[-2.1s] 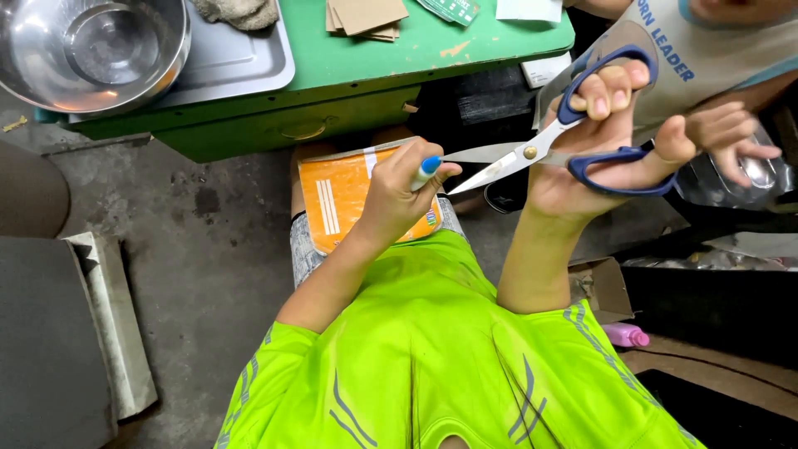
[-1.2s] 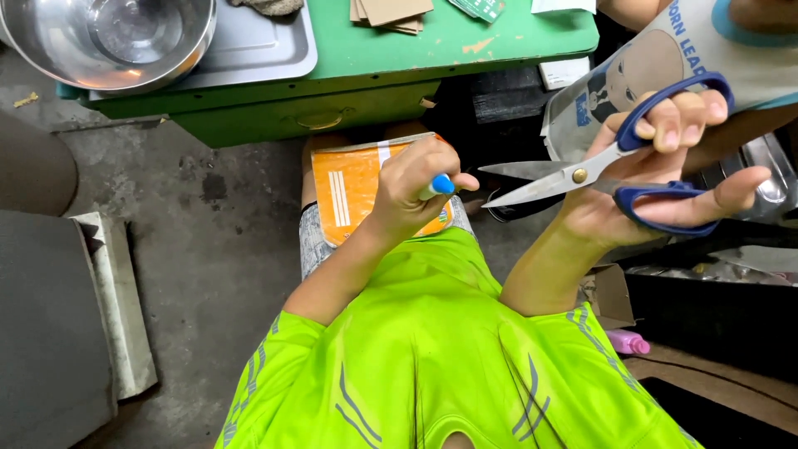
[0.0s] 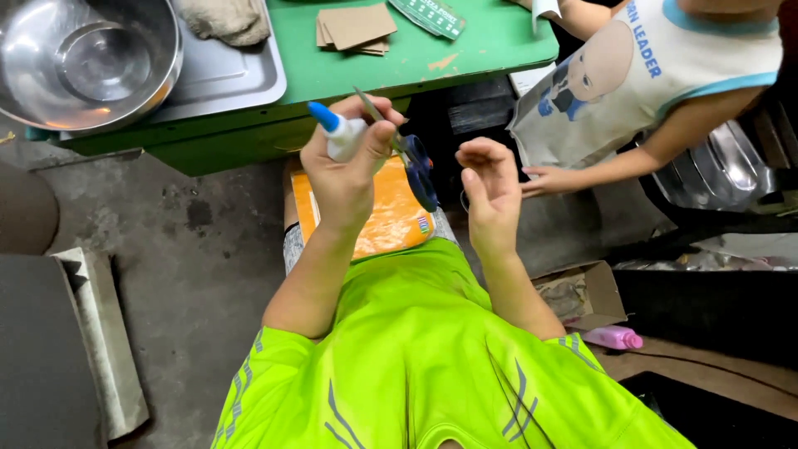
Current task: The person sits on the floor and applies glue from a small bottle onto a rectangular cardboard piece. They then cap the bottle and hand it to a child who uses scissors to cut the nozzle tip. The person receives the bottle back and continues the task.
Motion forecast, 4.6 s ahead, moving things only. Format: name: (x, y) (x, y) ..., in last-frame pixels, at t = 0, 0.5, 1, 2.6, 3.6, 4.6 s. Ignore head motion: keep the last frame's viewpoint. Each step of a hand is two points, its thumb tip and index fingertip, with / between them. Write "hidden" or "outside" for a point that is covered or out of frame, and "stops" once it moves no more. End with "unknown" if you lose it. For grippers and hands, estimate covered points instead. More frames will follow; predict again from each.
small white glue bottle with blue nozzle: (343, 135) (374, 147) (343, 110) (332, 109) (345, 118) (349, 121)
scissors with navy blue handles: (401, 147) (472, 182) (439, 218) (421, 211) (441, 202) (416, 202)
left hand: (397, 124)/(383, 100) (418, 144)/(411, 123) (344, 105)/(363, 109) (327, 89)/(340, 107) (332, 100)/(347, 119) (341, 111)/(361, 121)
right hand: (465, 169)/(475, 147) (455, 243)/(438, 197) (451, 241)/(415, 250) (465, 206)/(413, 267) (447, 205)/(434, 235) (408, 220)/(400, 226)

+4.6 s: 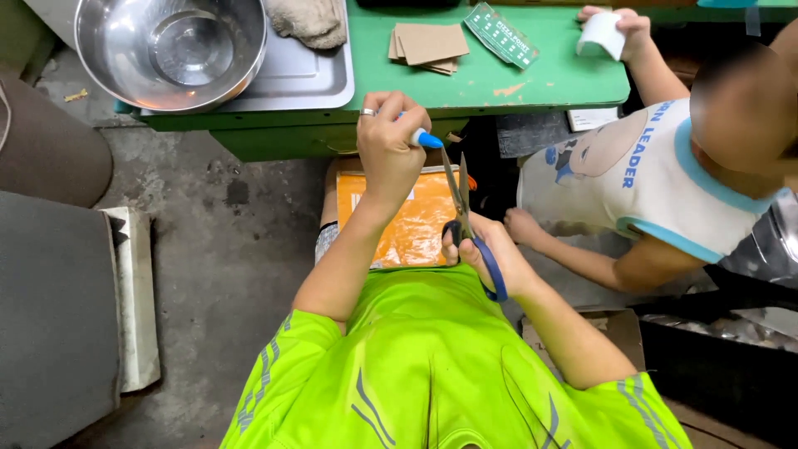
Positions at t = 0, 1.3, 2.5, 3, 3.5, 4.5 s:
small white glue bottle with blue nozzle: (410, 133) (437, 156) (416, 126) (429, 129) (464, 139) (494, 179)
scissors with navy blue handles: (465, 226) (492, 260) (537, 62) (532, 51) (553, 66) (553, 66)
left hand: (404, 122)/(423, 136) (449, 150)/(450, 168) (433, 121)/(432, 108) (446, 127)/(446, 118) (470, 150)/(466, 128) (512, 205)/(503, 200)
right hand: (454, 241)/(442, 244) (542, 283)/(455, 295) (526, 93)/(550, 91) (521, 71)/(543, 71) (466, 109)/(482, 134) (493, 160)/(509, 159)

